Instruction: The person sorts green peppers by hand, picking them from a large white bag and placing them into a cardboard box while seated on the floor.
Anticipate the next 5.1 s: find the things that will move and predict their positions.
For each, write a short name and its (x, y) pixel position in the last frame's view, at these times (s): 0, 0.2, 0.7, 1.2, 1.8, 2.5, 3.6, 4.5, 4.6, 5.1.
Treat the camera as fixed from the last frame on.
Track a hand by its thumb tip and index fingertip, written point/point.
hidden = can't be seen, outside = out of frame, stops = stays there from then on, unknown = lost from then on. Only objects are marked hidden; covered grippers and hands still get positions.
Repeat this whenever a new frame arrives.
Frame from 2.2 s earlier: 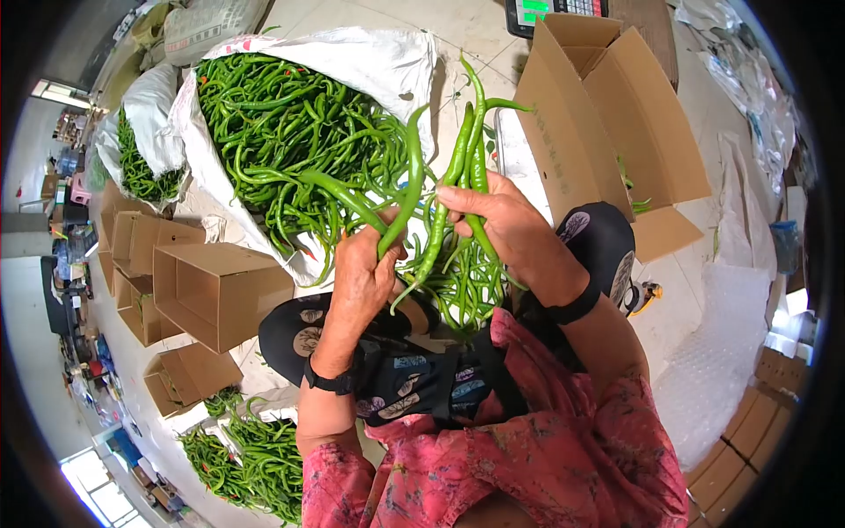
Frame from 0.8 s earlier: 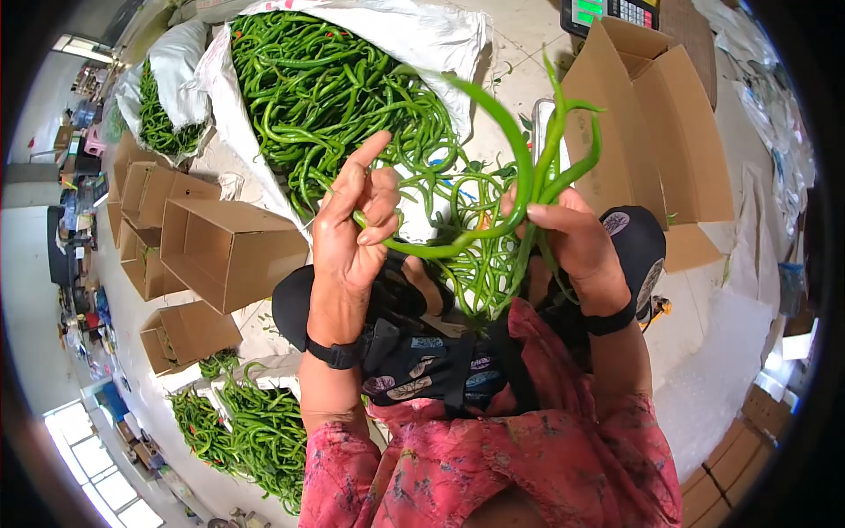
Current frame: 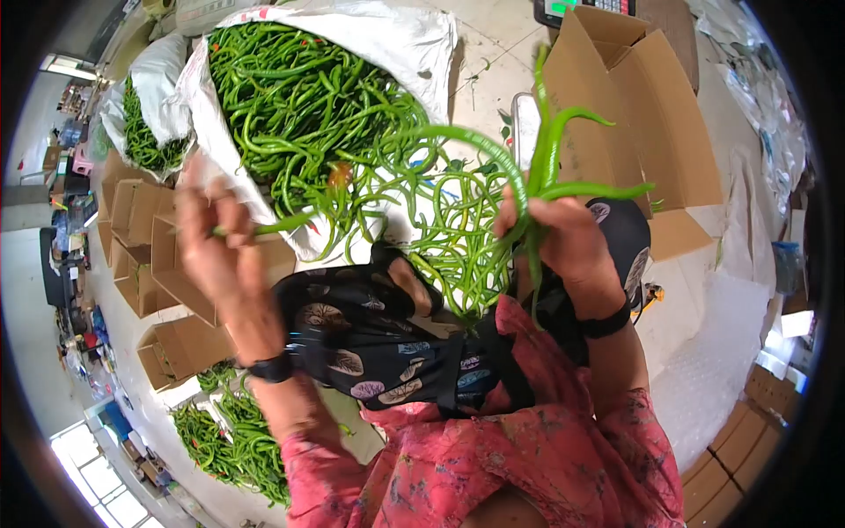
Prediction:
bunch of green peppers: (539, 178) (503, 195) (433, 198) (384, 219) (442, 207) (480, 188) hidden hidden hidden hidden
long green pepper: (284, 224) (150, 235) hidden hidden hidden hidden hidden hidden hidden hidden
left hand: (180, 192)/(197, 157) (117, 220)/(112, 204) (455, 264)/(427, 201) (371, 205)/(399, 158) (442, 198)/(468, 153) (501, 196)/(496, 164) (592, 78)/(605, 52) (364, 201)/(365, 191) (387, 169)/(388, 160) (684, 150)/(684, 147)
right hand: (539, 197)/(511, 189) (497, 227)/(471, 212) (439, 239)/(436, 201) (558, 232)/(534, 219) (500, 254)/(496, 236) (500, 251)/(513, 243) (522, 256)/(519, 246) (460, 226)/(454, 222) (466, 229)/(460, 224) (724, 202)/(710, 198)

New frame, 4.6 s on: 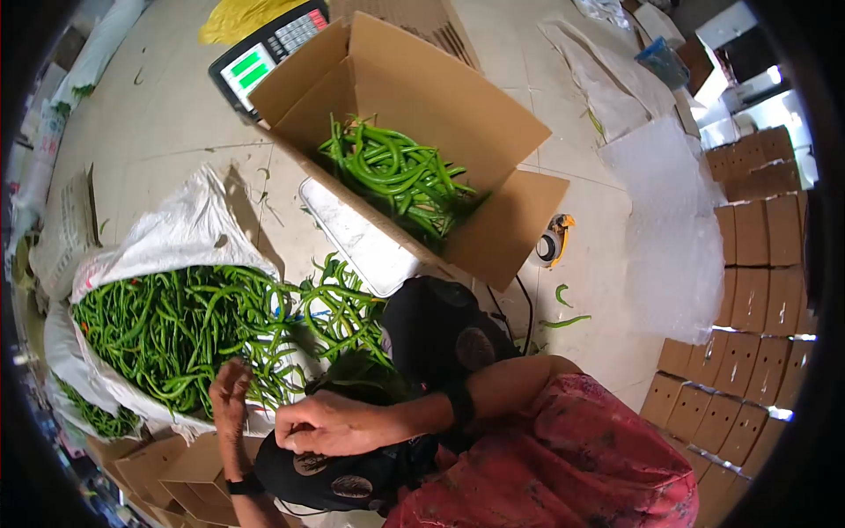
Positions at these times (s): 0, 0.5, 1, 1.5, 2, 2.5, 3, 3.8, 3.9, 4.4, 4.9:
long straight green pepper: hidden hidden hidden (506, 114) (462, 104) (298, 191) (249, 181) hidden hidden hidden hidden
left hand: (243, 380)/(240, 366) (448, 147)/(453, 132) (437, 183)/(444, 179) (498, 111)/(498, 105) (433, 104)/(432, 88) (190, 228)/(192, 175) (150, 273)/(126, 197) (247, 425)/(242, 414) (254, 424)/(251, 416) (255, 375)/(248, 366) (261, 310)/(226, 301)
right hand: (292, 444)/(289, 441) (466, 324)/(435, 340) (485, 238)/(457, 234) (445, 272)/(431, 272) (409, 310)/(396, 314) (351, 428)/(346, 419) (330, 455)/(326, 443) (302, 508)/(294, 505) (289, 488)/(282, 483) (214, 423)/(212, 418) (233, 368)/(232, 368)

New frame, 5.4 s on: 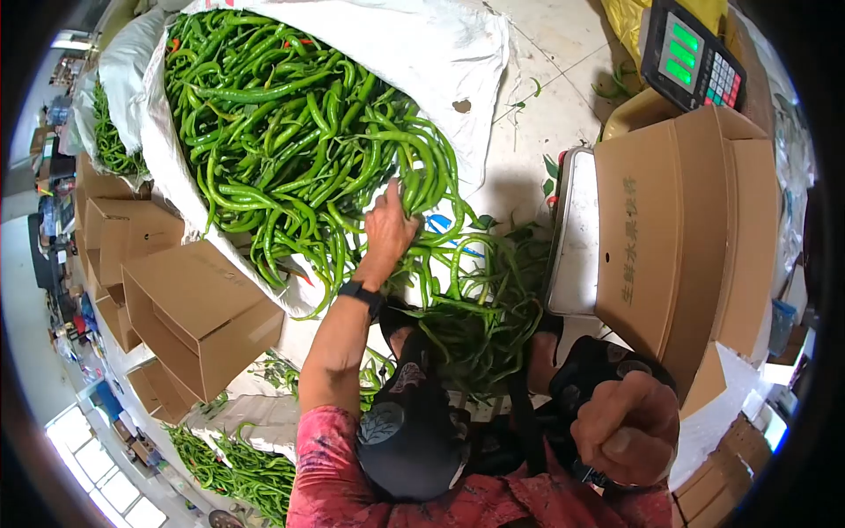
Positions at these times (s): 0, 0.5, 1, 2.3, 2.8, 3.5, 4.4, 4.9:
bunch of green peppers: (403, 178) (257, 200) (123, 408) outside outside outside (421, 502) (411, 522)
thin light green pepper: hidden hidden hidden outside outside outside (441, 491) (426, 512)
left hand: (412, 219)/(392, 178) (281, 255)/(268, 210) (111, 432)/(117, 365) outside/(410, 527) outside/(449, 527) outside/(426, 518) (441, 517)/(449, 462) outside/(414, 481)
right hand: (614, 440)/(608, 423) (593, 459)/(574, 455) (572, 445)/(545, 429) outside outside unknown

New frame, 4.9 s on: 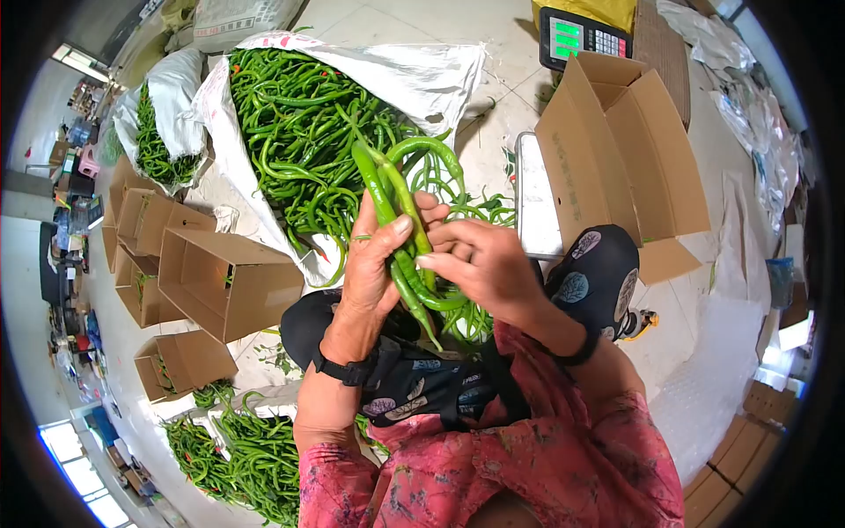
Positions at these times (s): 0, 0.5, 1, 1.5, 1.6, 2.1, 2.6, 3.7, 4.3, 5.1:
bunch of green peppers: (400, 231) (363, 225) (354, 220) (421, 195) (447, 193) (431, 216) (443, 212) (402, 215) (394, 196) (391, 210)
thin light green pepper: (409, 211) (522, 195) hidden hidden hidden hidden hidden hidden hidden hidden
wavy green pepper: hidden (421, 294) (423, 313) (498, 199) (485, 190) (499, 174) (501, 181) (490, 254) (542, 178) hidden
left hand: (406, 222)/(401, 177) (336, 197)/(350, 161) (329, 206)/(339, 159) (443, 225)/(402, 171) (449, 232)/(424, 186) (389, 197)/(401, 184) (430, 217)/(430, 201) (368, 203)/(376, 181) (392, 201)/(403, 185) (364, 201)/(410, 165)
right hand: (431, 259)/(439, 242) (520, 224)/(510, 215) (443, 322)/(431, 306) (488, 211)/(470, 203) (456, 212)/(440, 206) (475, 194)/(454, 180) (469, 207)/(459, 200) (468, 289)/(450, 262) (510, 227)/(501, 195) (513, 242)/(500, 222)

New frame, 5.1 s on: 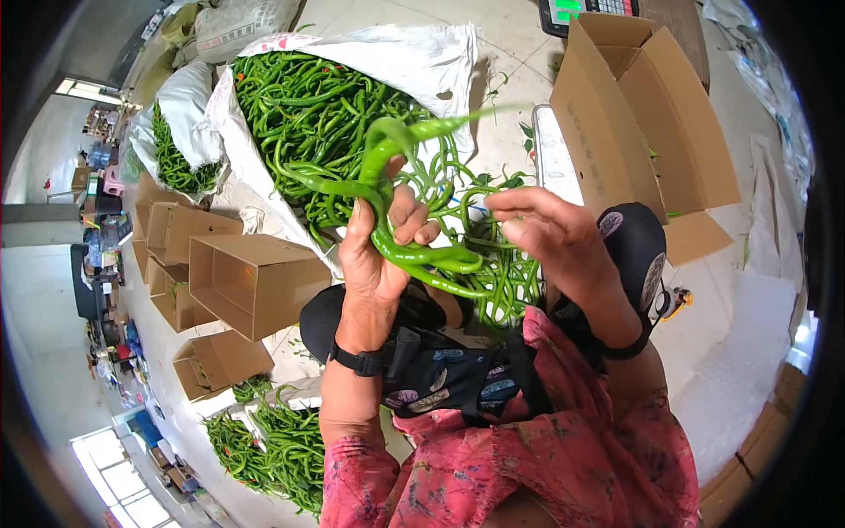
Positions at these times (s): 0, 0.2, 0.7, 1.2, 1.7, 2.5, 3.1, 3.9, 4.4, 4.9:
bunch of green peppers: (385, 205) (408, 206) (392, 174) (640, 74) (644, 87) hidden hidden hidden hidden hidden
left hand: (344, 202)/(394, 158) (373, 201)/(421, 167) (386, 148)/(394, 140) (657, 48)/(651, 53) (397, 99)/(399, 96) (395, 272)/(396, 265) (412, 204)/(398, 207) (412, 216)/(412, 205) (418, 211)/(421, 187) (415, 233)/(423, 202)
right hand: (509, 231)/(497, 209) (466, 274)/(456, 242) (564, 258)/(583, 245) (532, 302)/(536, 290) (515, 330)/(520, 303) (624, 97)/(612, 82) (622, 113)/(626, 102) (478, 175)/(469, 182) (476, 182)/(468, 187) (507, 151)/(497, 153)

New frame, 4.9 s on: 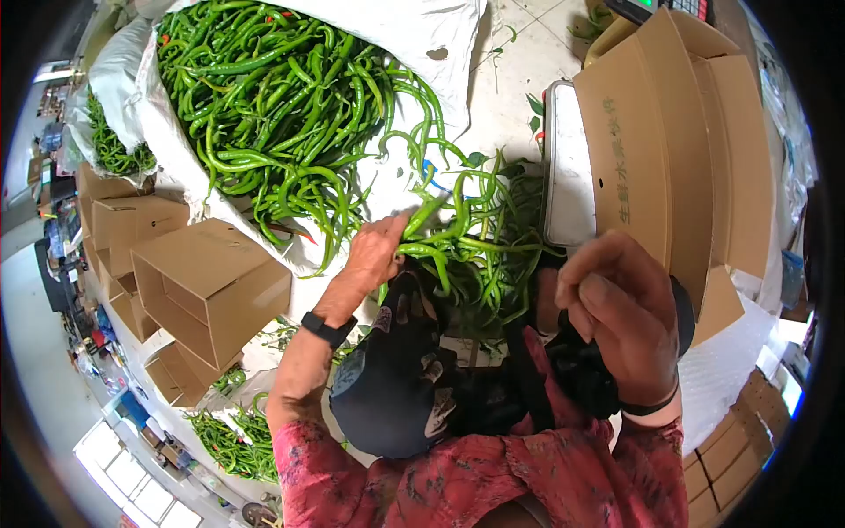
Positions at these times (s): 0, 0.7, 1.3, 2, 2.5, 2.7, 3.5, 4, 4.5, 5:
bunch of green peppers: (429, 231) (377, 468) (507, 392) (417, 337) (473, 386) (459, 395) (444, 371) (436, 394) (429, 387) (427, 391)
slender curved green pepper: hidden hidden hidden hidden (529, 404) (528, 376) (556, 392) (760, 275) hidden hidden
hooked green pepper: hidden hidden hidden hidden hidden hidden hidden hidden (452, 429) (539, 320)
left hand: (393, 249)/(404, 211) outside/(480, 331) (511, 395)/(510, 354) (416, 326)/(414, 299) (513, 415)/(507, 352) (495, 411)/(482, 344) (455, 366)/(454, 309) (437, 404)/(428, 320) (426, 404)/(442, 337) (405, 398)/(436, 329)
right hand: (593, 281)/(572, 271) (575, 451)/(545, 372) (532, 395)/(540, 377) (677, 310)/(652, 301) (532, 394)/(518, 400) (543, 358)/(523, 357) (602, 412)/(576, 385) (759, 328)/(753, 307) (475, 437)/(466, 421) (556, 403)/(554, 377)

